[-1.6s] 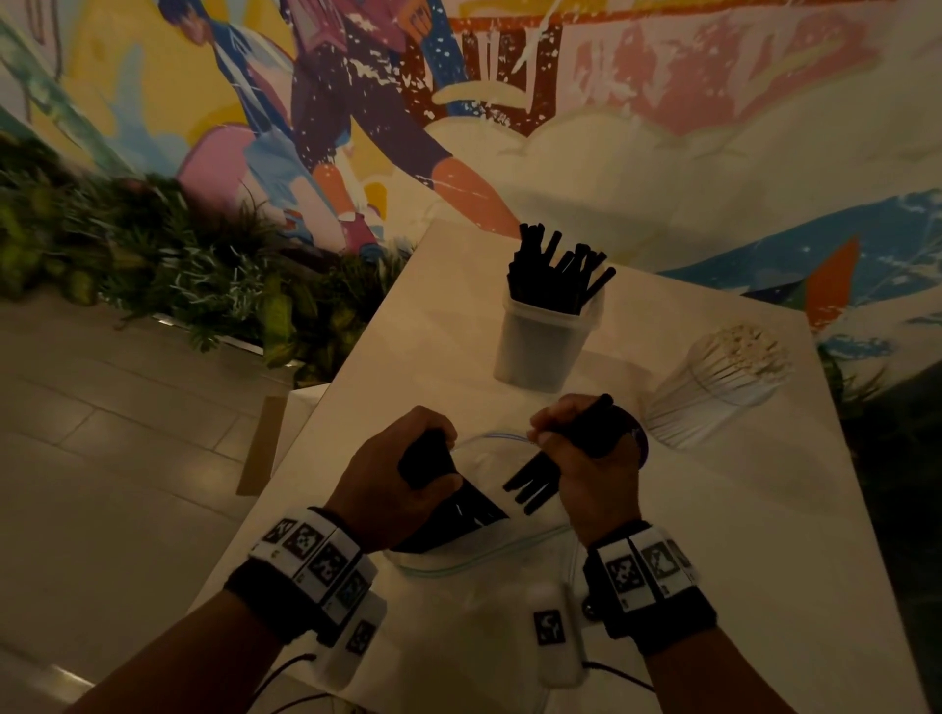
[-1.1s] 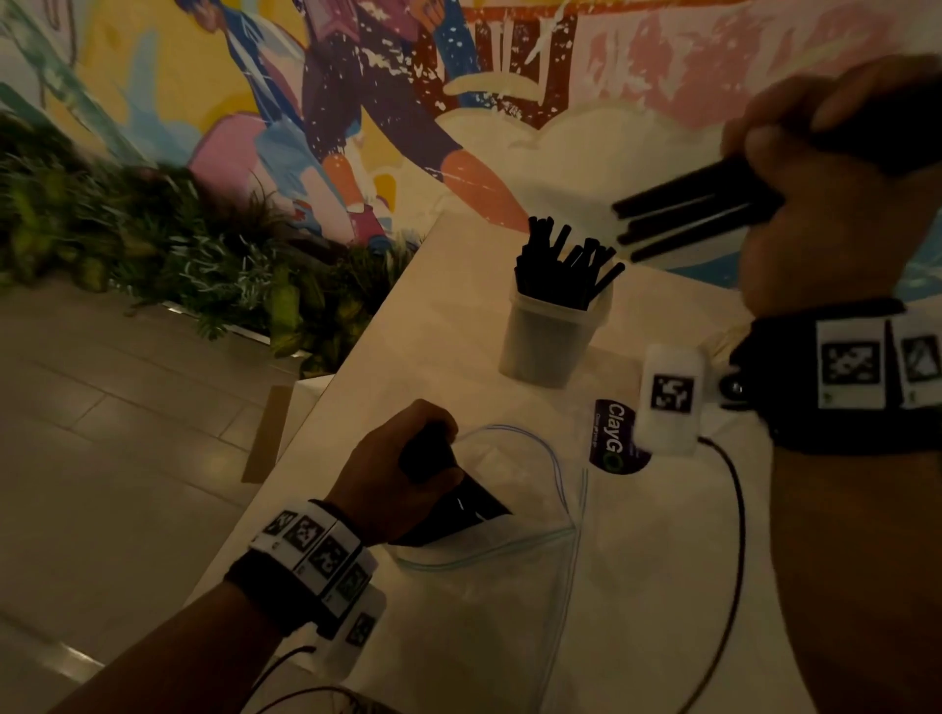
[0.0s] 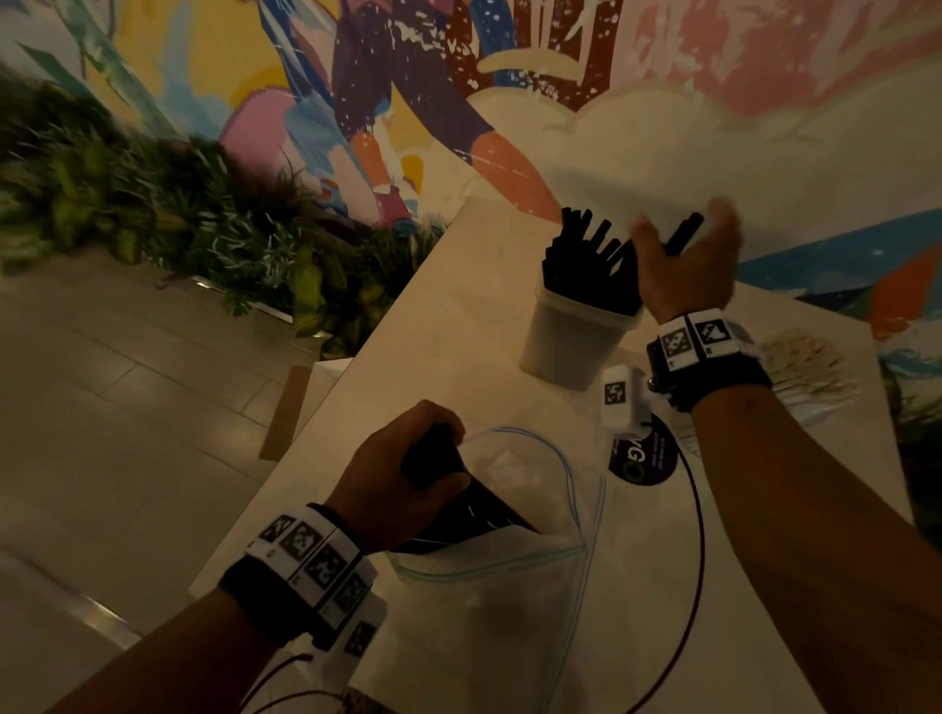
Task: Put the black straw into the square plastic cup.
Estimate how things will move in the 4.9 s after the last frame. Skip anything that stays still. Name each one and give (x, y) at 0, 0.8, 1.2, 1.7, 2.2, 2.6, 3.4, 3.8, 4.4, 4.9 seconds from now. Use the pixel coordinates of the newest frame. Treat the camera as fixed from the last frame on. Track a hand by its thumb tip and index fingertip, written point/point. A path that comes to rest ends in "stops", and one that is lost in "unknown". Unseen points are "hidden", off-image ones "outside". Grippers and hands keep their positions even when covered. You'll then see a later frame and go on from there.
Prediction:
clear zip plastic bag: (486, 574) (478, 570) (464, 582) (461, 581) (471, 576) (476, 574) (487, 562) (487, 554) (486, 548) (489, 546)
bunch of black straws: hidden hidden (501, 462) (508, 464) (551, 466) (561, 469) (732, 204) (771, 206) (648, 258) (616, 254)
left hand: (464, 479)/(458, 440) (469, 483)/(462, 402) (467, 483)/(469, 415) (454, 474)/(460, 433) (460, 479)/(465, 432) (464, 479)/(467, 430) (455, 479)/(451, 438) (453, 476)/(451, 433) stops
right hand: (641, 214)/(699, 206) (558, 321)/(564, 297) (473, 488)/(481, 422) (477, 467)/(482, 450) (526, 446)/(531, 451) (529, 463)/(540, 461) (680, 187)/(708, 173) (714, 185)/(756, 175) (626, 239)/(637, 260) (574, 243)/(589, 239)

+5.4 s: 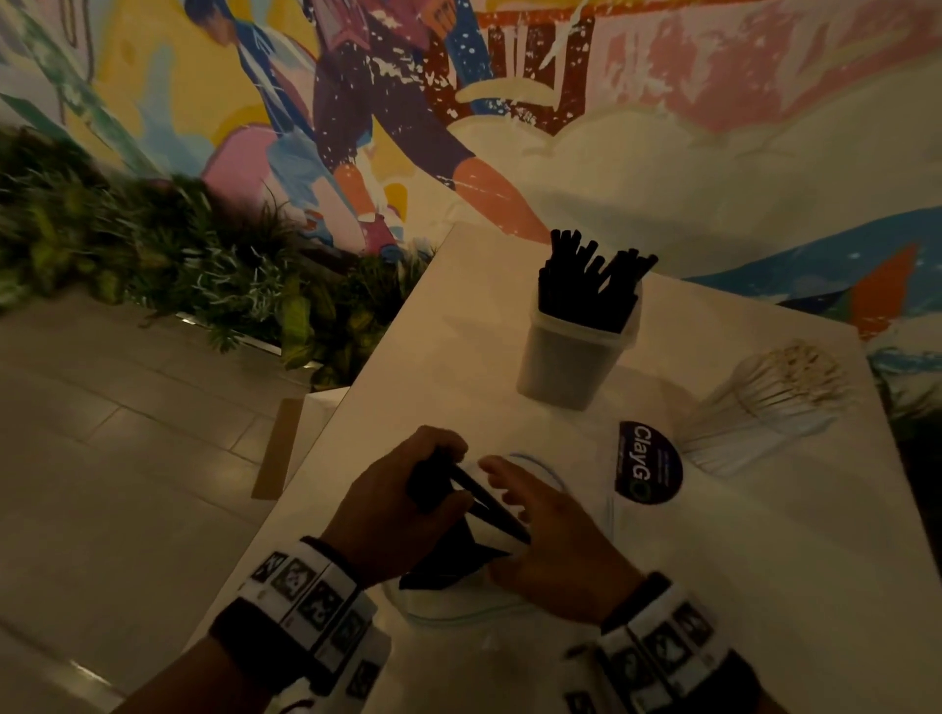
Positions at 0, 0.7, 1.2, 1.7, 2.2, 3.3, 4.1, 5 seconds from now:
clear zip plastic bag: (474, 607) (459, 583) (486, 581) (482, 587) (489, 591) (483, 585) (486, 587) (479, 584)
bunch of black straws: hidden (431, 520) (478, 499) (534, 483) (574, 499) (844, 205) (645, 276) hidden
left hand: (474, 498)/(467, 450) (378, 448)/(408, 402) (455, 609)/(459, 454) (483, 484)/(475, 446) (478, 527)/(452, 434) (461, 502)/(440, 451) (455, 502)/(437, 458) (449, 495)/(433, 456)
right hand: (476, 560)/(477, 453) (430, 544)/(430, 490) (456, 507)/(452, 472) (496, 485)/(511, 450) (534, 480)/(558, 484) (777, 169)/(834, 161) (629, 244)/(642, 277) (551, 320)/(558, 300)

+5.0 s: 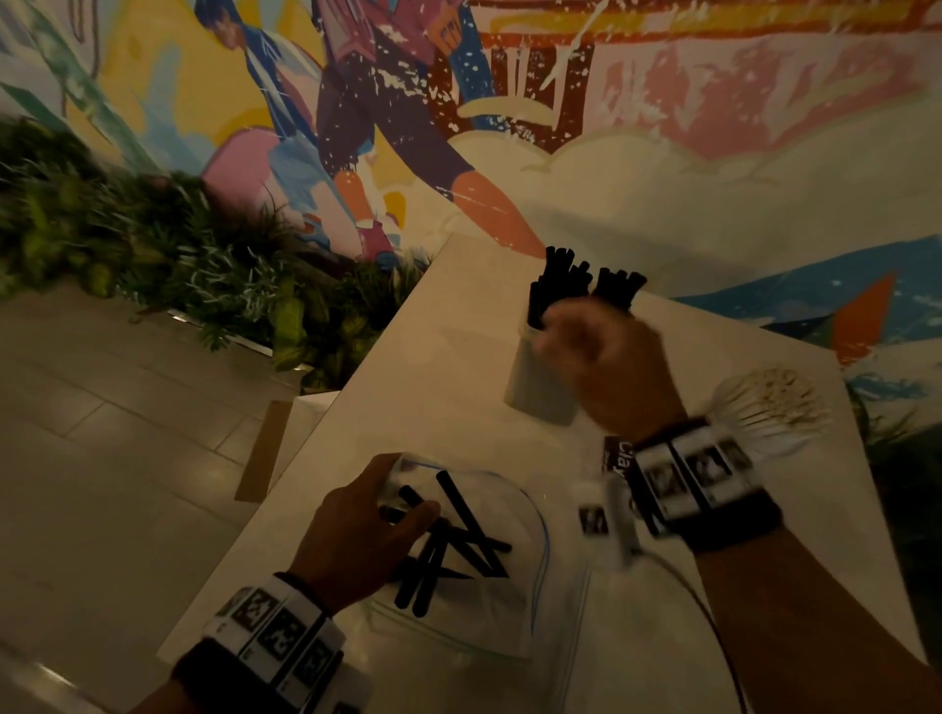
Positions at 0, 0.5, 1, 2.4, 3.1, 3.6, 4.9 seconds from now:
clear zip plastic bag: (459, 592) (452, 597) (448, 581) (472, 586) (471, 578) (466, 581) (460, 571)
bunch of black straws: (449, 540) (451, 539) (452, 545) (548, 526) (601, 405) (662, 272) hidden
left hand: (434, 502)/(419, 463) (419, 453)/(439, 456) (406, 451)/(427, 431) (457, 518)/(457, 461) (471, 523)/(456, 469) (448, 517)/(438, 474) (454, 530)/(413, 432)
right hand: (539, 335)/(546, 315) (438, 587)/(458, 468) (423, 570)/(431, 501) (519, 523)/(531, 516) (526, 421)/(547, 415) (605, 275)/(634, 262) (520, 385)/(518, 369)

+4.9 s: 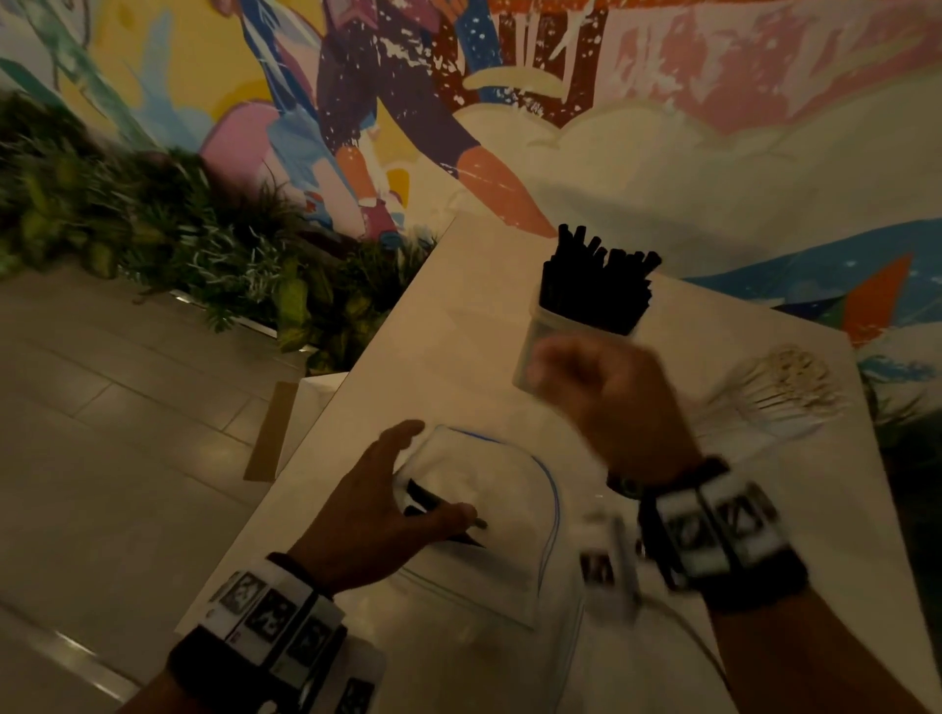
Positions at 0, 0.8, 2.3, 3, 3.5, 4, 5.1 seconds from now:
clear zip plastic bag: (474, 552) (502, 525) (488, 549) (477, 591) (469, 612) (493, 574) (493, 574)
bundle of black straws: (442, 514) (490, 542) (685, 577) (697, 696) outside (671, 610) (938, 141)
left hand: (468, 512)/(425, 414) (406, 539)/(435, 453) (460, 407)/(428, 419) (405, 520)/(371, 574) (376, 550)/(330, 574) (446, 433)/(425, 454) (588, 326)/(534, 253)
right hand: (535, 368)/(533, 352) (461, 547)/(469, 521) (609, 536)/(622, 563) (619, 662)/(669, 706) outside (619, 568)/(629, 596) (924, 63)/(874, 103)

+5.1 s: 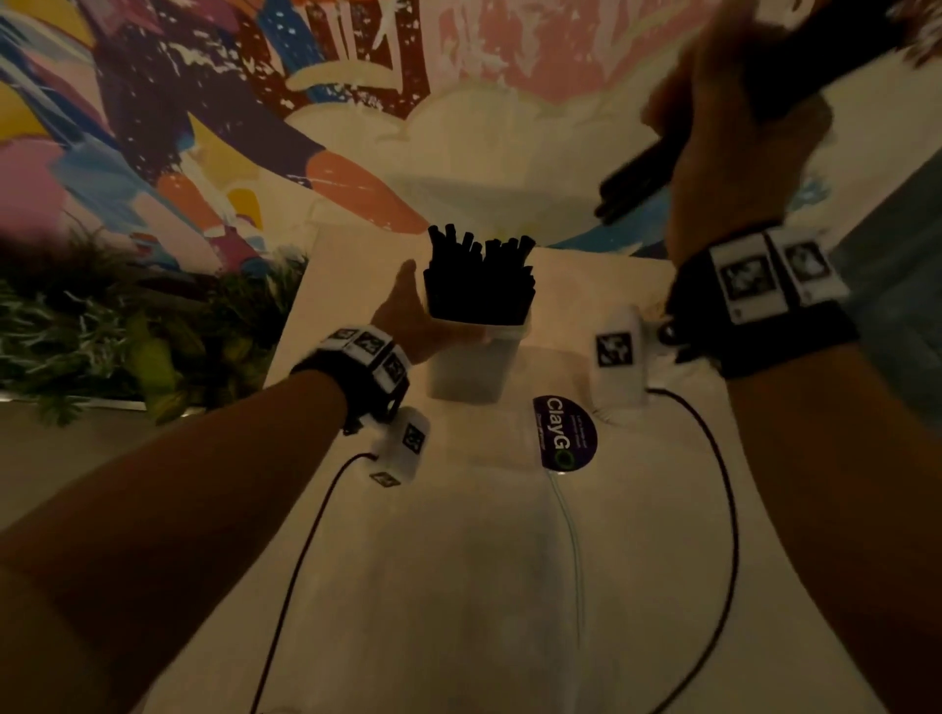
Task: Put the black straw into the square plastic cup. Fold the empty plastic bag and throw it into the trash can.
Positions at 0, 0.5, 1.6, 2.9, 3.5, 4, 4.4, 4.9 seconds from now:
clear zip plastic bag: (449, 581) (449, 581) (449, 581) (449, 581) (449, 581) (449, 581) (450, 602) (436, 648)
bundle of black straws: (743, 103) (575, 186) (569, 158) (466, 270) hidden hidden hidden hidden
left hand: (486, 324)/(413, 260) (500, 318)/(448, 257) (498, 320)/(454, 262) (502, 314)/(436, 245) (523, 315)/(471, 219) (436, 301)/(386, 253) (375, 491)/(353, 489) (378, 548)/(368, 540)
right hand: (716, 31)/(686, 74) (523, 151)/(524, 179) (517, 133)/(530, 170) (444, 240)/(461, 232) (464, 236)/(465, 228) (573, 246)/(574, 255) (554, 512)/(573, 536) (558, 596)/(553, 572)

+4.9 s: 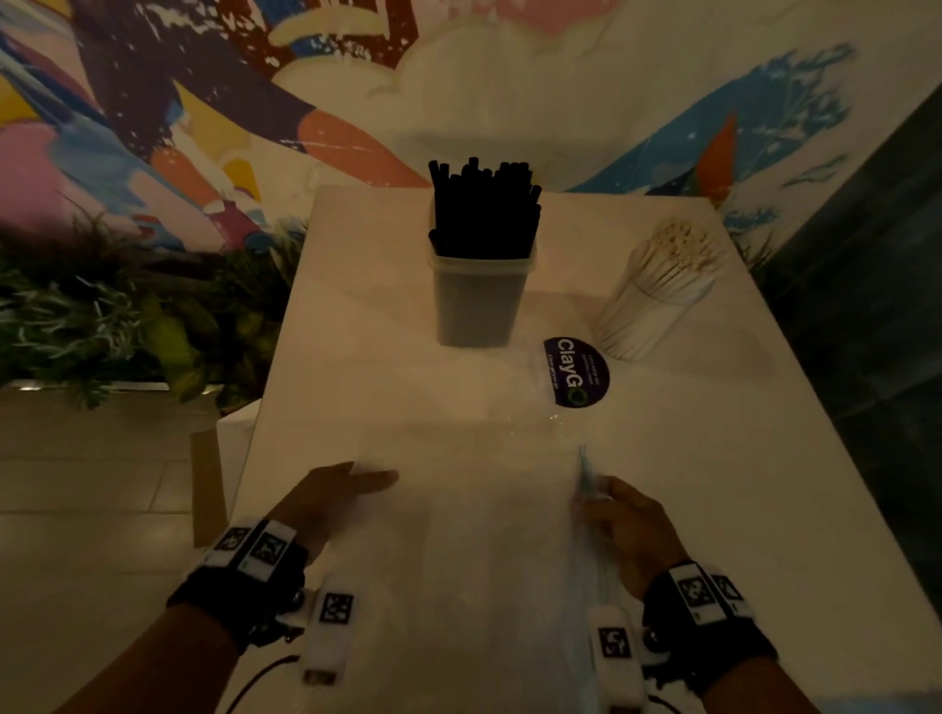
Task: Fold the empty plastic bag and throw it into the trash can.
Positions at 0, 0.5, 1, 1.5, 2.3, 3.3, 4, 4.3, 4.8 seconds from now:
clear zip plastic bag: (464, 574) (485, 573) (643, 564) (722, 552) (872, 505) (895, 497) (740, 487) (684, 488) (660, 488)
left hand: (402, 480)/(392, 477) (389, 412)/(394, 425) (466, 406)/(478, 392) (462, 379)/(487, 380) (639, 410)/(593, 296) (587, 331)/(578, 338) (561, 395)/(542, 398) (528, 397)/(529, 400) (511, 429)/(511, 419)
right hand: (577, 518)/(572, 496) (618, 440)/(617, 432) (719, 439)/(712, 420) (803, 443)/(745, 410) (692, 322)/(701, 325) (892, 383)/(835, 345) (758, 342)/(761, 345) (699, 409)/(675, 412) (706, 459)/(693, 447)

